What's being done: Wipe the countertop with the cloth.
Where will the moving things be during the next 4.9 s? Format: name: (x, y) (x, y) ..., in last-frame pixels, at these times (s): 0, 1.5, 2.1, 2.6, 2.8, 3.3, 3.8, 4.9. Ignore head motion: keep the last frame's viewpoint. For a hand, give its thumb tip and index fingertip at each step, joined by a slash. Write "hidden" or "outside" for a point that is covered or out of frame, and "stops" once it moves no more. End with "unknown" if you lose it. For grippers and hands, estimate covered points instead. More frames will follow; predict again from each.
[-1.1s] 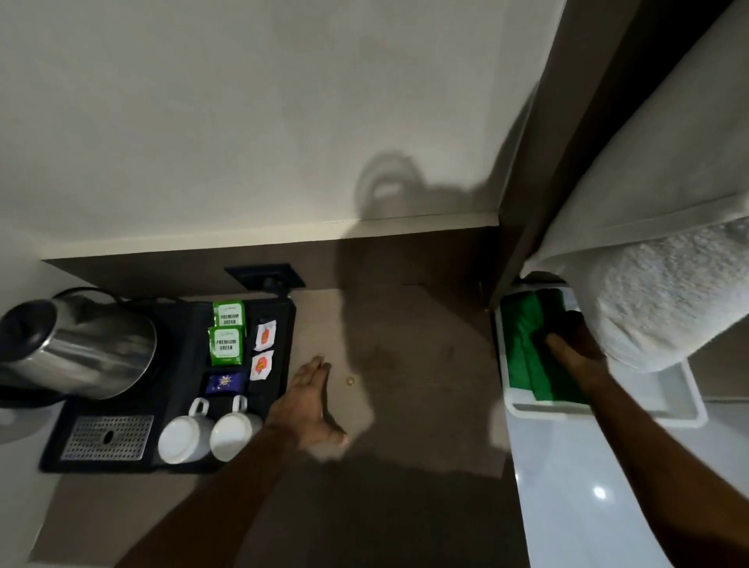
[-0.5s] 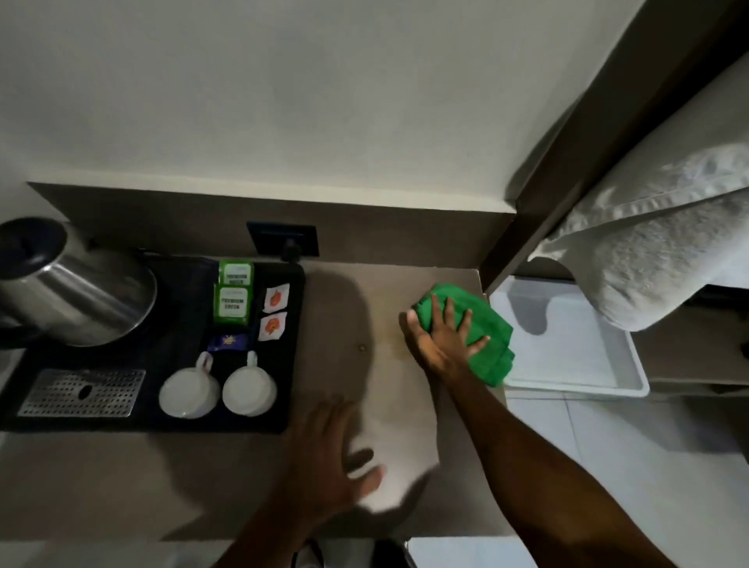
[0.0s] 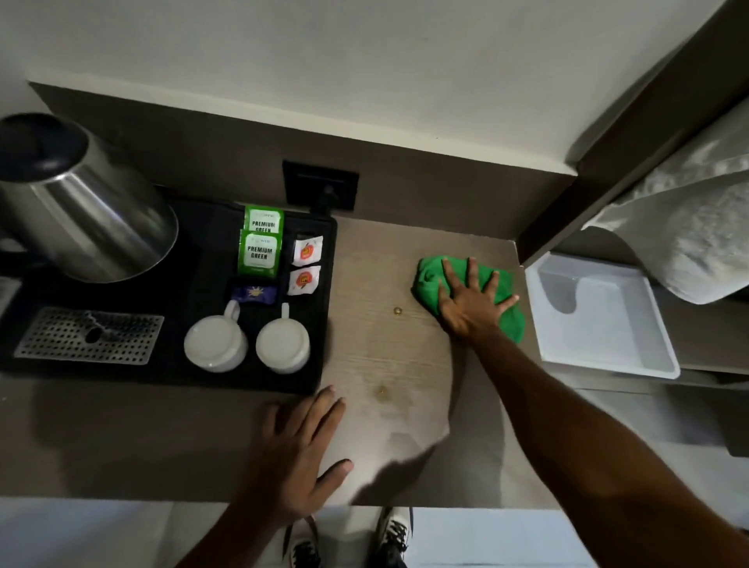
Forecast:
green cloth: (468, 297) (480, 338) (491, 346) (468, 353) (410, 385) (454, 465) (510, 459) (491, 387)
left hand: (349, 465)/(340, 403) (351, 477)/(340, 408) (349, 478)/(334, 404) (351, 482)/(322, 402) (354, 485)/(321, 406) (355, 492)/(317, 406) (342, 485)/(316, 408) (319, 447)/(317, 407)
right hand: (439, 284)/(446, 263) (456, 340)/(450, 313) (468, 342)/(462, 314) (444, 350)/(435, 320) (380, 389)/(374, 356) (425, 483)/(413, 440) (486, 468)/(473, 421) (464, 378)/(464, 344)

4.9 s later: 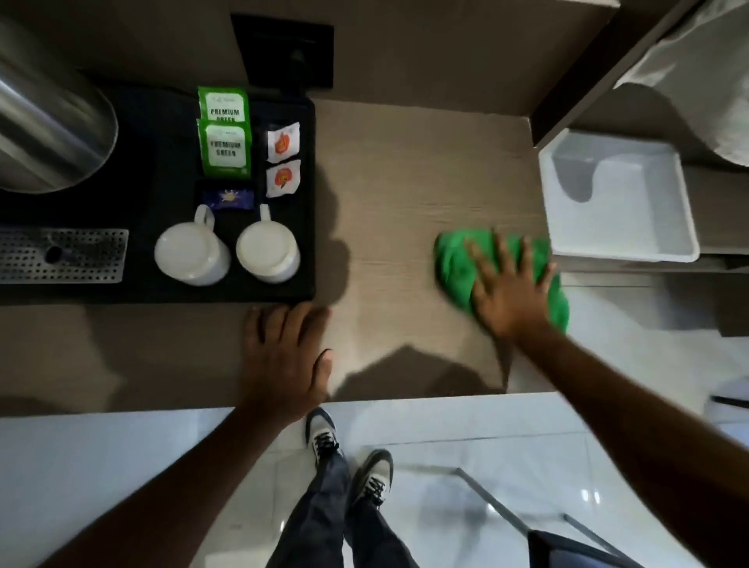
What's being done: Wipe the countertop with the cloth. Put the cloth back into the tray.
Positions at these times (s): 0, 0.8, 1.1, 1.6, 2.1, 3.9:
green cloth: (500, 279) (441, 297) (434, 231) (437, 247) (457, 258) (599, 191)
left hand: (324, 349)/(318, 312) (330, 349)/(325, 307) (331, 350)/(325, 307) (333, 346)/(327, 308) (333, 349)/(325, 316) (543, 242)/(506, 191)
right hand: (472, 272)/(471, 237) (409, 314)/(400, 282) (407, 226)/(411, 198) (407, 257)/(401, 226) (425, 264)/(423, 230) (627, 184)/(629, 194)

